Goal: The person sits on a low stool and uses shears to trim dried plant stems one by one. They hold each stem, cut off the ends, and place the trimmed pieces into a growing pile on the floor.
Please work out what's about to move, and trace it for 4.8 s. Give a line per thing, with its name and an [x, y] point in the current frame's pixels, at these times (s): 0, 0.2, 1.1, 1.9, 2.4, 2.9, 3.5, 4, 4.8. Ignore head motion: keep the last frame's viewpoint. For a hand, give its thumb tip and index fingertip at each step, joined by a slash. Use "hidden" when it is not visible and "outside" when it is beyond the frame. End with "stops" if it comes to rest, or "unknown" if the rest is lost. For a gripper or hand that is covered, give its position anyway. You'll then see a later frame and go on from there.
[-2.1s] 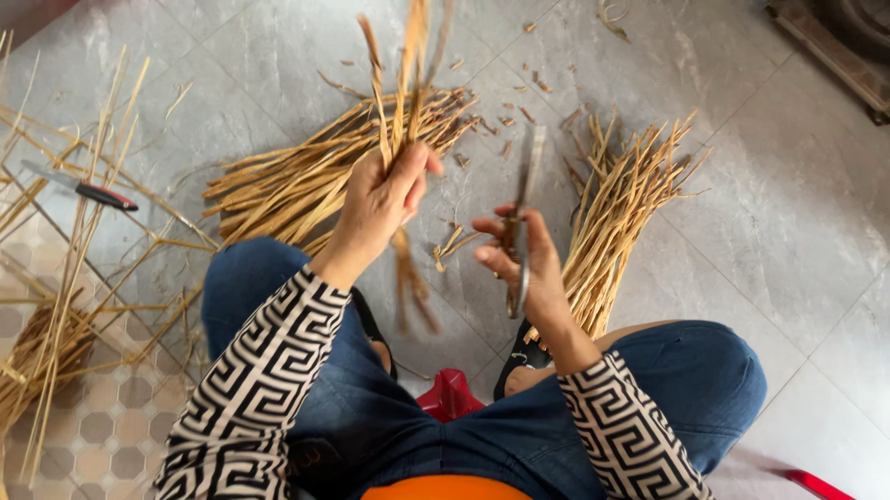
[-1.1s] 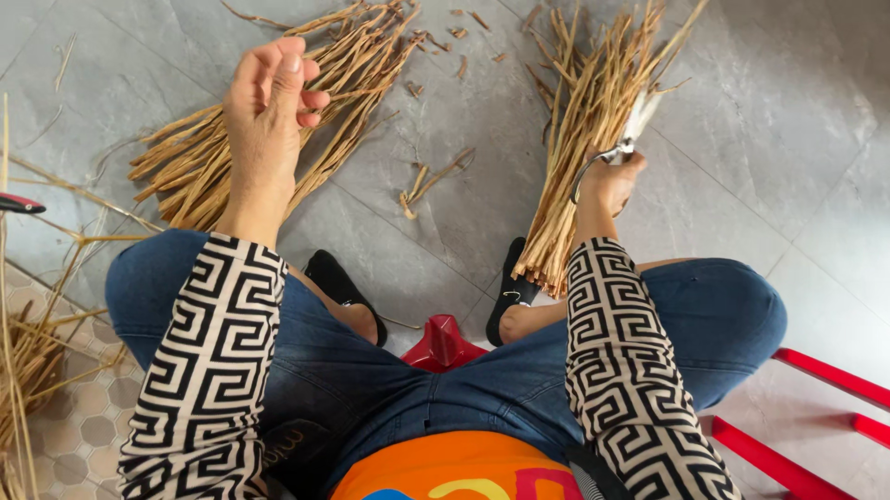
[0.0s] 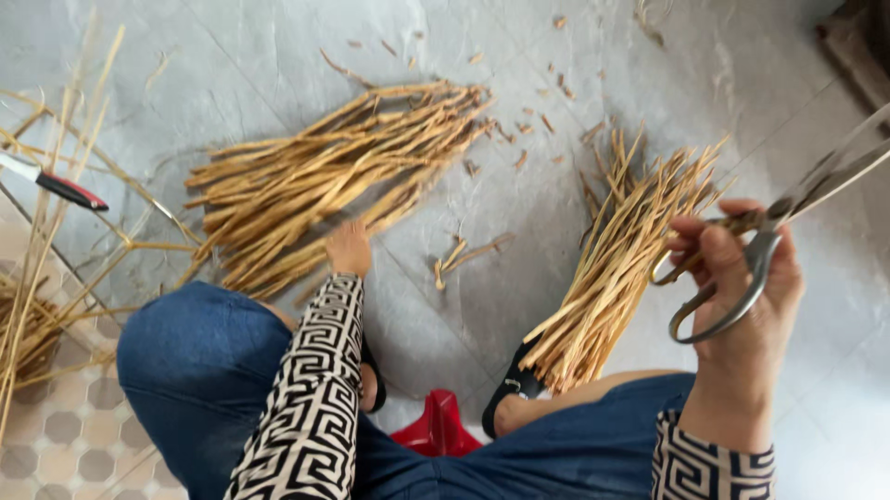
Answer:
metal shears: [772, 215] [757, 215] [740, 230] [711, 239] [661, 262] [600, 253] [602, 249] [713, 243] [702, 242]
small bunch of dried stems: [369, 226] [383, 233] [408, 115] [381, 119] [431, 102] [507, 157] [492, 196] [451, 159] [420, 169]
left hand: [365, 229]/[359, 218] [372, 238]/[368, 230] [396, 164]/[386, 159] [401, 164]/[409, 155] [402, 157]/[403, 148] [460, 200]/[457, 175] [460, 223]/[452, 202] [400, 198]/[390, 182] [365, 204]/[351, 196]
right hand: [716, 232]/[728, 213] [705, 231]/[716, 205] [680, 249]/[692, 226] [661, 253]/[671, 227] [614, 276]/[636, 239] [563, 278]/[586, 238] [566, 268]/[586, 242] [681, 247]/[676, 231] [665, 244]/[659, 238]

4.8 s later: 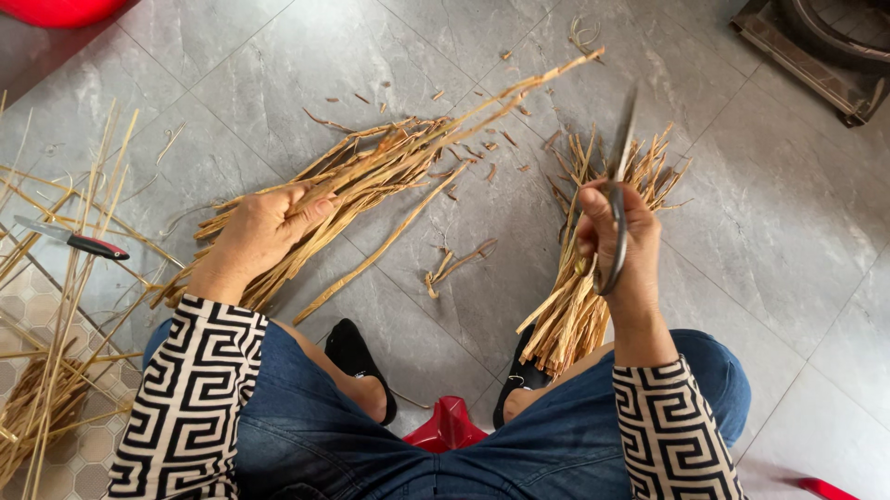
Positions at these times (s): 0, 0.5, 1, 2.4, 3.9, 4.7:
metal shears: [615, 187] [572, 200] [592, 180] [633, 236] [606, 176] [603, 189]
small bunch of dried stems: [375, 171] [383, 193] [313, 155] [605, 236] hidden hidden
small bunch of dried stems: hidden hidden hidden hidden [347, 234] [370, 228]
left hand: [331, 204]/[322, 203] [335, 220]/[331, 213] [331, 183]/[329, 182] [366, 143]/[369, 146] [345, 238]/[339, 236] [380, 239]/[370, 237]
right hand: [583, 194]/[583, 194] [543, 207]/[552, 200] [551, 203]/[562, 190] [606, 228]/[632, 235] [571, 196]/[587, 176] [566, 209]/[583, 188]

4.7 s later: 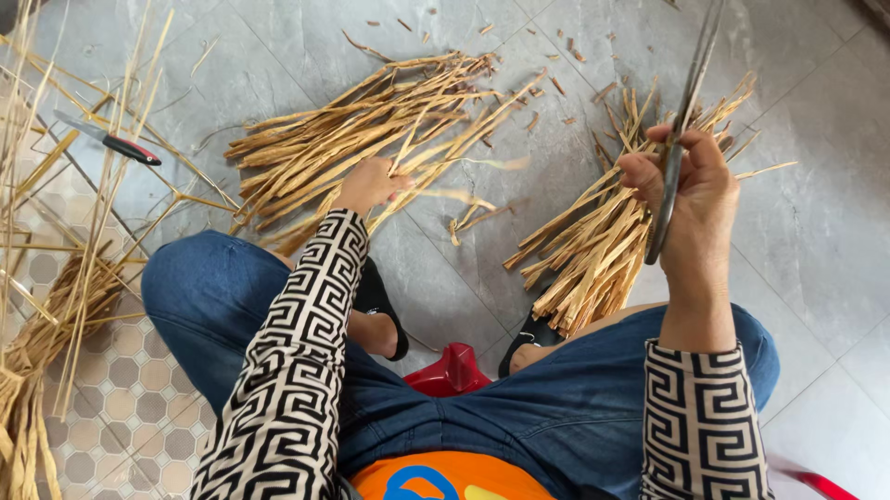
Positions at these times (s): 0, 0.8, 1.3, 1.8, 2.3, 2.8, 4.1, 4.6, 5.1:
metal shears: [676, 139] [646, 174] [501, 155] [581, 162] [616, 149] [654, 135] [533, 178] [615, 131] [613, 142]
small bunch of dried stems: [403, 164] [402, 94] [498, 172] [577, 255] [581, 298] [736, 159] [408, 38] [455, 70] [468, 108]
left hand: [412, 177]/[402, 174] [417, 149]/[421, 153] [487, 118]/[490, 122] [725, 191]/[718, 193] [797, 252]/[789, 255] [810, 344]/[800, 351] [429, 28]/[450, 39] [447, 104]/[459, 110] [450, 134]/[460, 121]
right hand: [627, 159]/[651, 137] [606, 169]/[637, 141] [488, 185]/[515, 143] [623, 126]/[632, 114] [621, 125]/[620, 119] [628, 135]/[621, 133] [498, 179]/[519, 145] [574, 152]/[594, 121] [574, 165]/[597, 135]

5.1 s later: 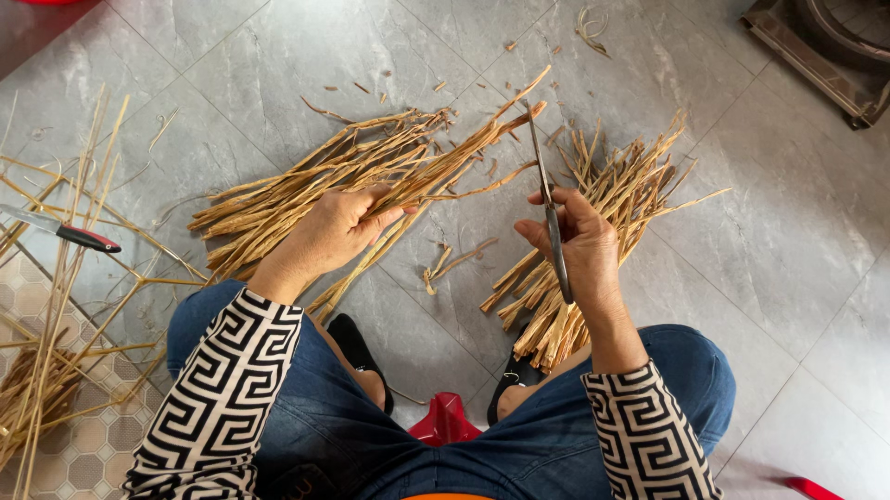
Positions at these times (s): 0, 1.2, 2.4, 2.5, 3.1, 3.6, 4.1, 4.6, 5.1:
metal shears: [548, 206] [551, 209] [448, 275] [475, 257] [644, 249] [666, 188] [622, 141] [618, 151] [643, 173]
small bunch of dried stems: [414, 187] [409, 194] [399, 209] [440, 199] [628, 245] hidden hidden hidden hidden
small bunch of dried stems: hidden hidden hidden hidden [396, 231] [396, 231] [389, 238] [399, 235] [369, 180]
left hand: [400, 213]/[409, 198] [390, 222]/[399, 213] [356, 123]/[387, 139] [394, 129]/[411, 128] [361, 138]/[361, 133] [346, 213]/[335, 203] [369, 275]/[355, 255] [381, 258]/[374, 257] [382, 182]/[394, 178]
right hand: [516, 228]/[533, 200] [520, 226]/[537, 202] [427, 288]/[441, 251] [453, 261]/[470, 238] [617, 244]/[651, 252] [638, 197]/[661, 168] [587, 168]/[605, 148] [584, 171]/[604, 149] [609, 188]/[621, 171]

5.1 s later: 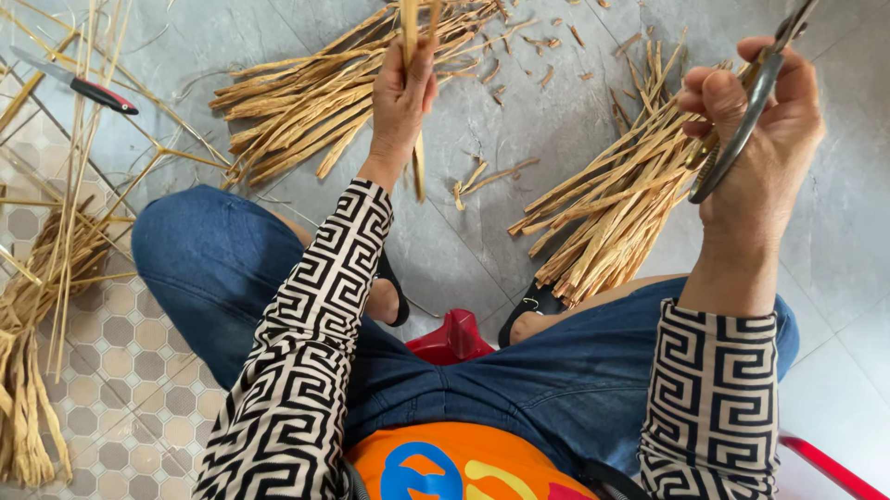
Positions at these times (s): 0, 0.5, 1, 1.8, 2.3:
metal shears: [773, 58] [769, 58] [528, 125] [608, 100] [645, 102]
small bunch of dried stems: [413, 49] [401, 86] [455, 29] outside [493, 51]
left hand: [427, 56]/[441, 55] [439, 115]/[444, 120] [492, 44]/[504, 55] outside/[474, 14] [501, 72]/[510, 89]
right hand: [721, 75]/[739, 57] [710, 77]/[735, 55] [511, 167]/[527, 121] [567, 138]/[596, 95] [600, 130]/[627, 89]

